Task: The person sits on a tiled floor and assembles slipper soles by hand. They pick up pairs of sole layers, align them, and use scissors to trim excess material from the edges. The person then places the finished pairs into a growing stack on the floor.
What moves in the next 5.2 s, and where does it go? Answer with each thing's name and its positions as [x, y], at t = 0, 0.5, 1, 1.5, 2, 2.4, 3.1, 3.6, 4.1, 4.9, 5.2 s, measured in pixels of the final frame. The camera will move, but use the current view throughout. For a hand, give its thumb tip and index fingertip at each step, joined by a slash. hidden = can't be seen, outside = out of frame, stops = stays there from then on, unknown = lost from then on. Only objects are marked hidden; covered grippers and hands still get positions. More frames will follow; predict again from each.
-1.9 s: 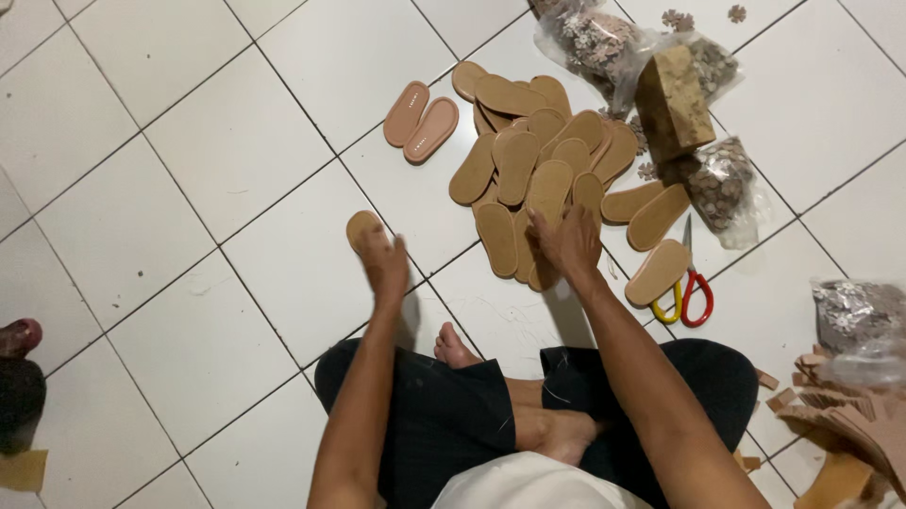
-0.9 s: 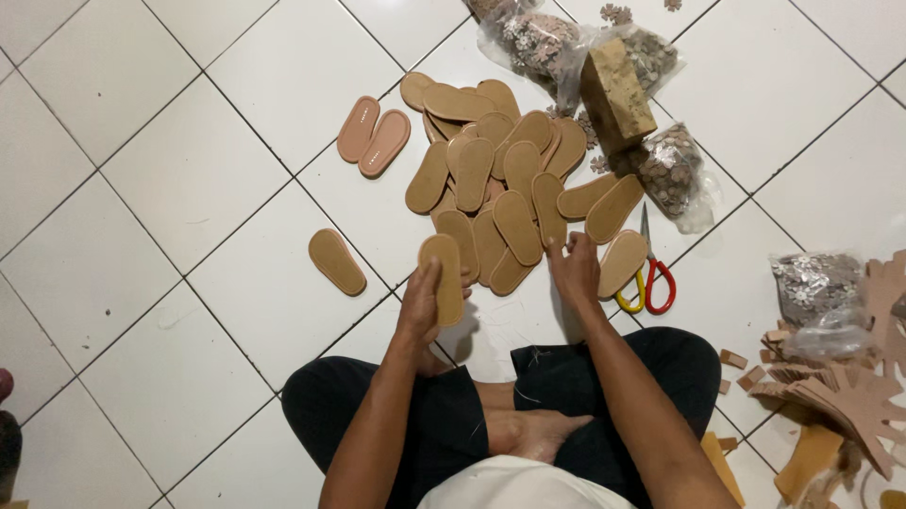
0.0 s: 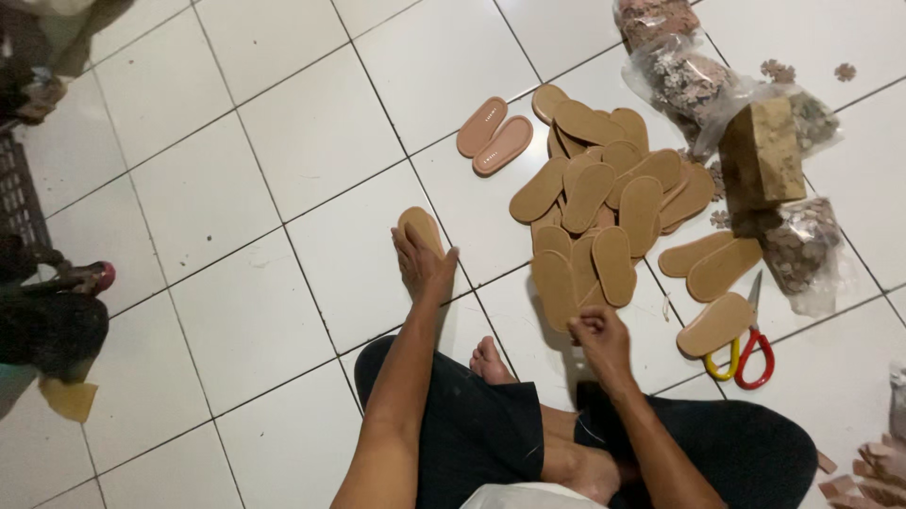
tan slipper sole: [555, 290] [509, 271] stops
tan slipper sole: [613, 266] [613, 266] [613, 266] [634, 286] [423, 246] [408, 235] stops
tan slipper sole: [715, 324] [715, 324] [715, 324] [715, 324] [715, 324] [707, 328] [626, 284] [585, 207] [554, 248] [572, 303] [567, 302]
tan slipper sole: [723, 269] [723, 269] [723, 269] [723, 269] [723, 269] [723, 269] [723, 269] [697, 256] [658, 300] [656, 401] [684, 381]
tan slipper sole: [692, 254] [692, 254] [692, 254] [692, 254] [692, 254] [692, 254] hidden hidden hidden [587, 304] [588, 305]
left hand: [453, 246]/[403, 221] [457, 256]/[431, 227] [514, 313]/[514, 275] [572, 321]/[565, 295] [428, 247]/[414, 241] [436, 248]/[389, 220] [612, 280]/[612, 273] [573, 206]/[580, 200] [545, 246]/[551, 235] [584, 348]/[580, 314] [582, 340]/[580, 306]
right hand: [573, 321]/[582, 315] [568, 313]/[580, 313] [565, 299]/[577, 305] [627, 310]/[633, 316] [571, 356]/[578, 343] [652, 345]/[669, 340] [641, 300]/[642, 295] [682, 277]/[702, 250] [662, 281]/[670, 276] [654, 348]/[648, 339] [677, 335]/[668, 326]

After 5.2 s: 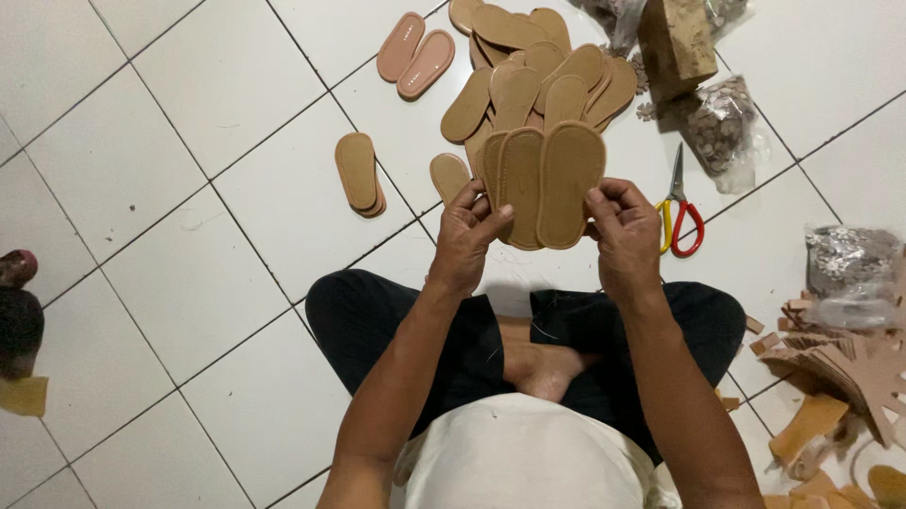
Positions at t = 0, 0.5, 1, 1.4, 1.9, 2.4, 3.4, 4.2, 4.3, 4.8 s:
tan slipper sole: [452, 184] [452, 184] [452, 184] [452, 184] [452, 184] [453, 180] [435, 119] [411, 154] [411, 154] hidden
tan slipper sole: [495, 181] [403, 166] [267, 194] [335, 167] [283, 183] [305, 197] [327, 189] [329, 167] stops
tan slipper sole: [569, 184] [603, 158] [396, 157] [298, 90] [323, 90] [328, 88] [328, 88] hidden hidden hidden
tan slipper sole: [521, 188] [437, 170] [291, 187] [348, 159] [299, 173] [323, 185] [341, 173] [370, 197] [364, 206] [389, 202]
tan slipper sole: [495, 174] [495, 174] [495, 174] [495, 174] [495, 174] [495, 174] [495, 174] [498, 163] [493, 175] [435, 147]
left hand: [509, 209]/[506, 180] [406, 190]/[406, 176] [276, 208]/[279, 195] [326, 159]/[337, 153] [280, 185]/[288, 176] [302, 197]/[311, 184] [317, 185]/[323, 176] [341, 202]/[354, 196] [337, 212]/[351, 205] [361, 210]/[375, 196]
right hand: [595, 189]/[589, 185] [640, 179]/[636, 175] [445, 170]/[448, 175] [369, 130]/[368, 139] [400, 132]/[408, 136] [440, 197]/[468, 172] [429, 150]/[426, 121] [508, 193]/[517, 169] [500, 200]/[508, 184] [463, 205]/[465, 198]

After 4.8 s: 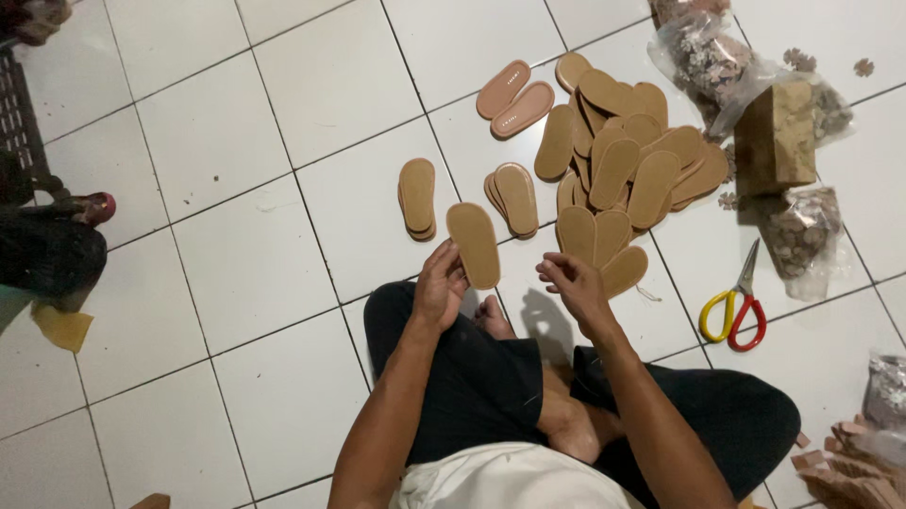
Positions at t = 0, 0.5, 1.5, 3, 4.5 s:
tan slipper sole: [474, 245] [526, 267] [547, 283] [546, 293] [545, 272]
tan slipper sole: [620, 273] [620, 273] [638, 281] [425, 189] hidden
tan slipper sole: [612, 238] [612, 238] [612, 238] [597, 237] [413, 192]
left hand: [451, 248]/[465, 238] [512, 273]/[521, 262] [538, 281]/[546, 277] [528, 227]/[513, 209] [493, 227]/[490, 213]
right hand: [545, 264]/[545, 255] [548, 306]/[543, 299] [667, 281]/[671, 266] [594, 252]/[608, 260] [556, 289]/[551, 285]

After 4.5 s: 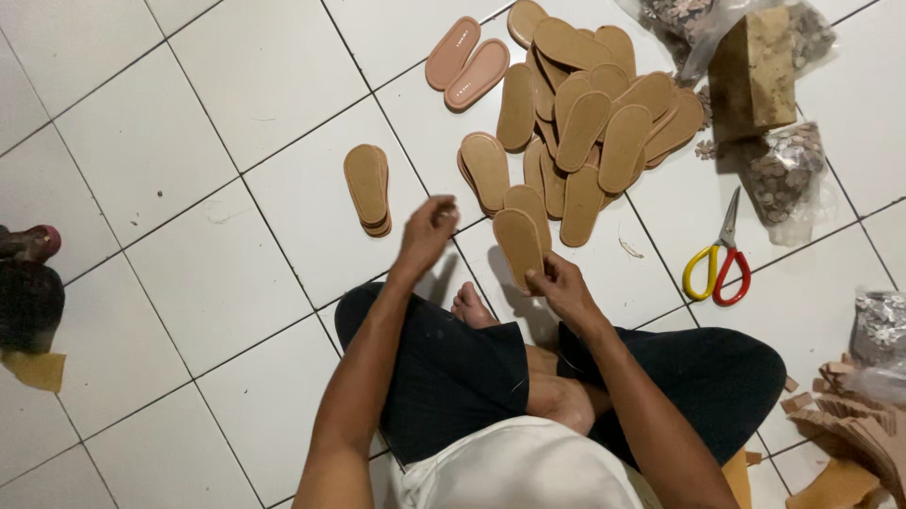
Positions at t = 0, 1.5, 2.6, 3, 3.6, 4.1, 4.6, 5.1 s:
tan slipper sole: [520, 249] [678, 213] stops
tan slipper sole: [528, 216] [516, 222] [423, 189] stops
tan slipper sole: [582, 205] [582, 205] [580, 242] [569, 249] [654, 234] [611, 243] stops
tan slipper sole: [624, 147] [624, 147] [624, 147] [624, 147] [624, 147] [652, 155] [546, 202] [455, 191]
left hand: [456, 213]/[452, 197] [513, 230]/[510, 222] [552, 328]/[566, 307] [539, 250]/[535, 230] [593, 249]/[599, 210] [577, 255]/[574, 229] [528, 230]/[524, 215] [454, 203]/[451, 192]
right hand: [530, 271]/[525, 265] [542, 251]/[547, 244] [582, 263]/[576, 255] [575, 271]/[575, 264] [654, 252]/[659, 247] [616, 177]/[666, 172] [553, 234]/[553, 227] [537, 254]/[539, 247]

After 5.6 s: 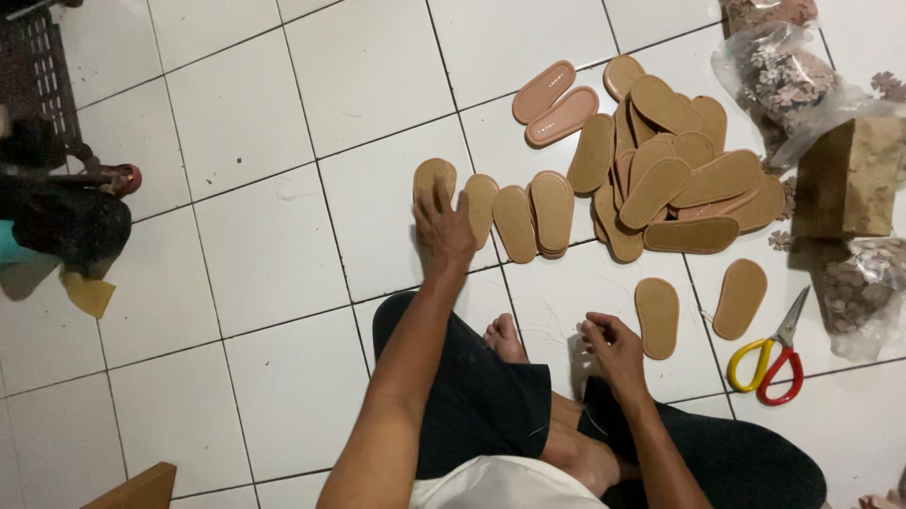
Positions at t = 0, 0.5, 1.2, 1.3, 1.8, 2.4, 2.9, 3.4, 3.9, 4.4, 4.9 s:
tan slipper sole: [552, 211] [552, 211] [550, 208] [548, 203] [538, 195] stops
tan slipper sole: [478, 211] [476, 211] [440, 200] stops
tan slipper sole: [435, 195] [401, 192] stops
tan slipper sole: [514, 223] [514, 223] [503, 210] [495, 201] [486, 189] [488, 186] [488, 186] [486, 186] [489, 193] [479, 197] [479, 197]
tan slipper sole: [592, 153] [592, 153] [592, 153] [592, 153] [592, 153] [592, 153] [584, 138] [586, 139] [585, 190] [501, 238] [497, 216]
left hand: [458, 227]/[460, 196] [456, 238]/[478, 202] [503, 272]/[519, 233] [496, 258]/[510, 219] [497, 247]/[501, 202] [505, 255]/[499, 219] [506, 273]/[501, 251] [501, 257]/[501, 214] [501, 245]/[497, 215] [485, 256]/[490, 236] [438, 256]/[437, 238]
right hand: [587, 324]/[587, 317] [596, 324]/[595, 317] [543, 263]/[556, 230] [537, 257]/[547, 221] [540, 234]/[553, 199] [594, 184]/[596, 172] [570, 160]/[609, 141] [569, 156]/[621, 143] [610, 157]/[626, 139] [518, 285]/[520, 276] [495, 255]/[505, 249]

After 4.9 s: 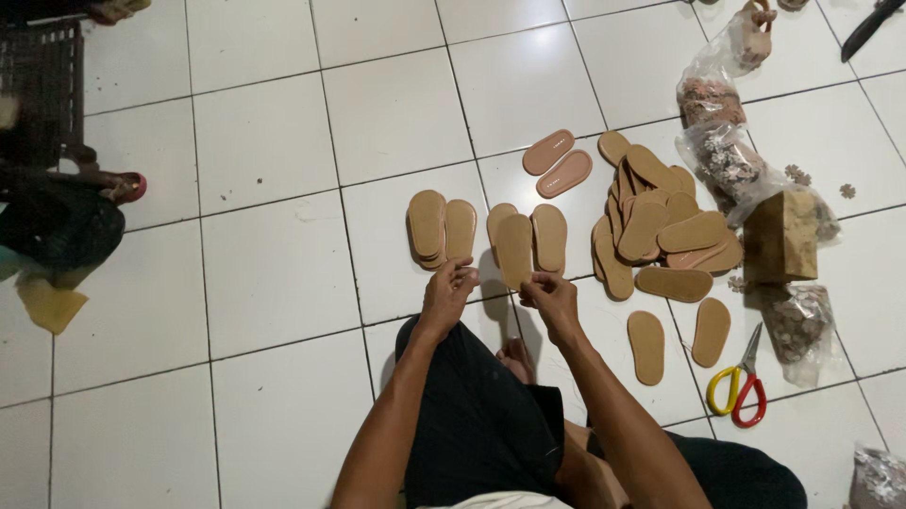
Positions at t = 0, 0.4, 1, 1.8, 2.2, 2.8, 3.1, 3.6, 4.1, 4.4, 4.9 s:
tan slipper sole: [646, 346] [646, 346] [646, 346] [646, 346] [646, 346] [646, 346] [646, 346] [646, 346] [646, 346] [648, 348] [617, 324]
tan slipper sole: [613, 262] [613, 266] [583, 310] [581, 315] [575, 306] [726, 339] [720, 325] stops
tan slipper sole: [674, 283] [674, 283] [674, 283] [674, 283] [674, 283] [674, 283] [666, 286] [631, 308] [505, 255] [474, 232] [481, 236]
left hand: [474, 276]/[470, 261] [484, 280]/[480, 269] [577, 324]/[574, 311] [580, 331]/[577, 319] [578, 328]/[576, 316] [549, 336]/[543, 326] [543, 330]/[535, 322] [566, 332]/[561, 302] [496, 265]/[493, 256] [491, 265]/[480, 243] [575, 310]/[577, 300]
right hand: [522, 280]/[526, 276] [605, 283]/[634, 283] [604, 338]/[605, 335] [617, 330]/[611, 329] [613, 357]/[616, 342] [722, 320]/[749, 316] [690, 283]/[724, 271] [647, 304]/[654, 284] [565, 348]/[564, 335] [642, 363]/[665, 357] [639, 347]/[629, 345]

